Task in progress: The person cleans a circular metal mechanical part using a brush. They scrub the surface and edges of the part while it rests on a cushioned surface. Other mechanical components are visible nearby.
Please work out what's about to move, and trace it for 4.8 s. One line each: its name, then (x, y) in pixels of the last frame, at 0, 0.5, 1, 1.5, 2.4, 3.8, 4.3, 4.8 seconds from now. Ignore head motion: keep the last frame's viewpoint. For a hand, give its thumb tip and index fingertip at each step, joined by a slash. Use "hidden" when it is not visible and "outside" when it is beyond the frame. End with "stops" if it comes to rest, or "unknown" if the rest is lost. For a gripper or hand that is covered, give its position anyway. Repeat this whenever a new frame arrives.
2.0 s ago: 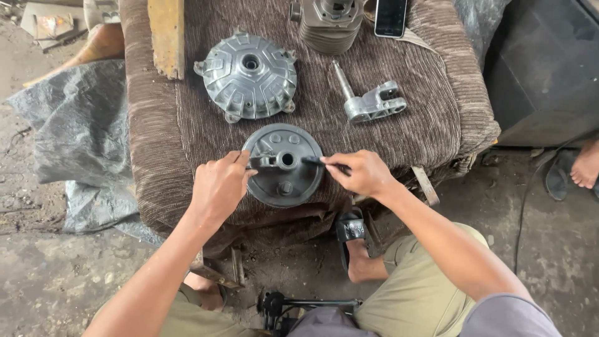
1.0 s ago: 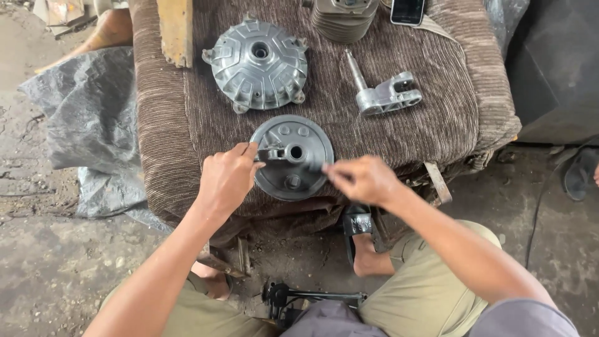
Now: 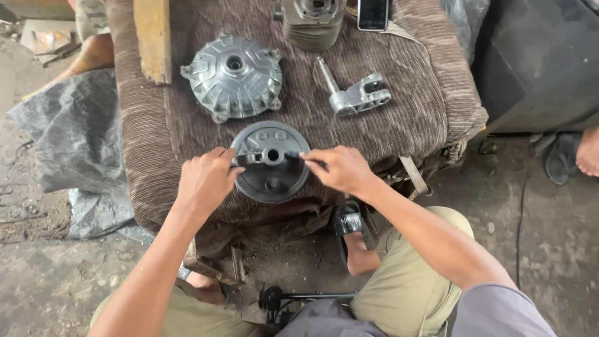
small dark blue brush: (308, 159) (313, 163) (314, 165) (316, 161) (307, 187) (313, 171) (306, 185) (307, 184)
right hand: (311, 164)/(308, 161) (317, 163)/(313, 164) (316, 164)/(313, 167) (321, 161)/(318, 163) (308, 192)/(305, 188) (311, 176)/(309, 175) (306, 189)/(302, 193) (307, 191)/(304, 192)

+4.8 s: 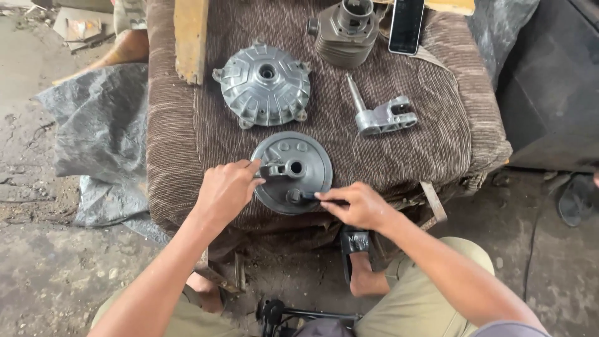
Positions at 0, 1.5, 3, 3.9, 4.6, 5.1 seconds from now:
small dark blue brush: (326, 198) (333, 180) (334, 185) (325, 196) (338, 177) (341, 176)
right hand: (325, 205)/(322, 206) (333, 186)/(330, 189) (334, 191)/(330, 192) (324, 203)/(321, 199) (332, 181)/(329, 178) (335, 180)/(331, 181)

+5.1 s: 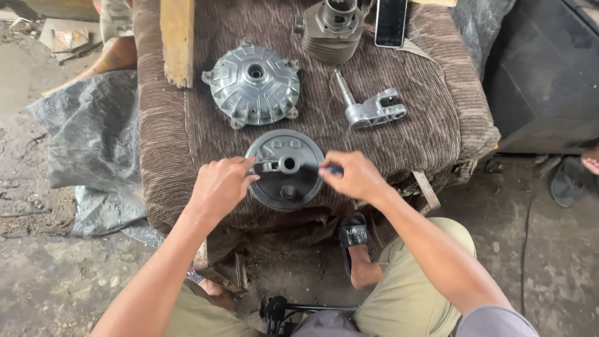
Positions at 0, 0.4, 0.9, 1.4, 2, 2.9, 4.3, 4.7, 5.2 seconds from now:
small dark blue brush: (330, 169) (327, 178) (330, 172) (332, 171) (331, 171) (324, 191) (328, 178) (329, 186) (330, 181)
right hand: (325, 173)/(321, 174) (318, 183)/(317, 183) (323, 177)/(321, 176) (325, 173)/(322, 174) (324, 176)/(323, 172) (318, 196)/(315, 193) (324, 183)/(320, 182) (320, 191)/(316, 190) (324, 185)/(320, 184)

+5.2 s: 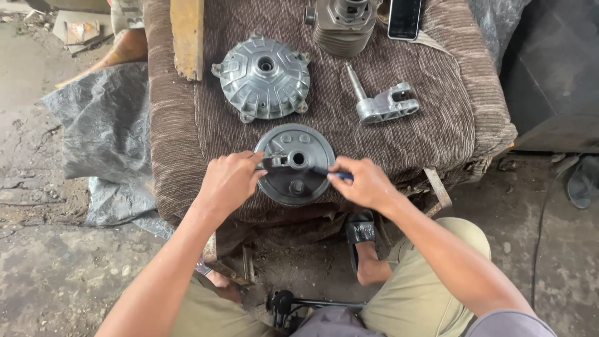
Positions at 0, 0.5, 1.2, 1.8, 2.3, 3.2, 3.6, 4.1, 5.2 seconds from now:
right hand: (333, 178)/(329, 177) (332, 180)/(328, 179) (334, 170)/(335, 165) (333, 171)/(331, 171) (326, 180)/(325, 180) (328, 181)/(327, 177) (330, 176)/(328, 175) (328, 177)/(328, 174) (324, 186)/(323, 182)

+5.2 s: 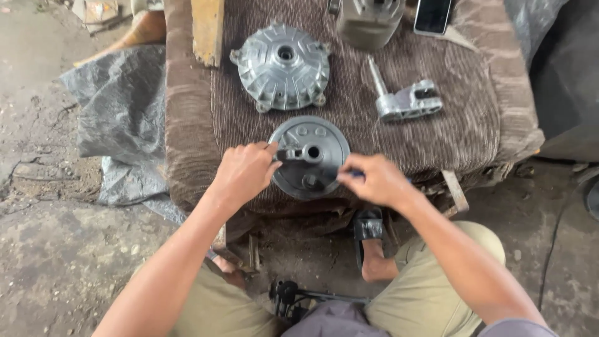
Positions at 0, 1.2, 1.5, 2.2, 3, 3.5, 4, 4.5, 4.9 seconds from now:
small dark blue brush: (352, 173) (345, 186) (345, 184) (351, 173) (351, 176) (357, 165) (345, 184) (357, 165) (348, 181)
right hand: (342, 180)/(341, 175) (336, 191)/(334, 189) (339, 189)/(337, 187) (343, 180)/(341, 176) (341, 182)/(339, 179) (349, 169)/(347, 167) (339, 191)/(338, 185) (349, 169)/(346, 167) (336, 186)/(333, 185)

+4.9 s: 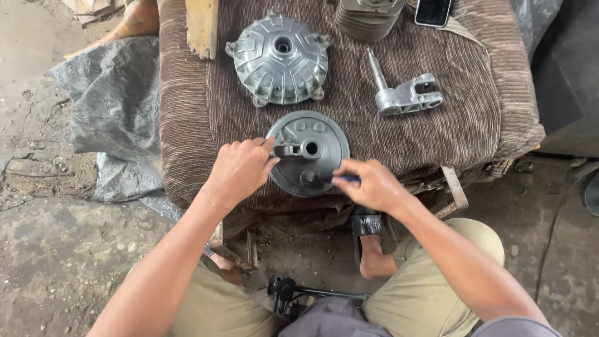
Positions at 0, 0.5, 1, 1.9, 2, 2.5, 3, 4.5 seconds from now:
small dark blue brush: (347, 177) (357, 160) (345, 177) (351, 171) (355, 161) (351, 167) (345, 179) (344, 176)
right hand: (335, 182)/(332, 181) (349, 165)/(347, 160) (337, 185)/(334, 180) (342, 175)/(339, 175) (346, 168)/(345, 162) (342, 175)/(341, 170) (338, 188)/(338, 180) (337, 184)/(337, 176)

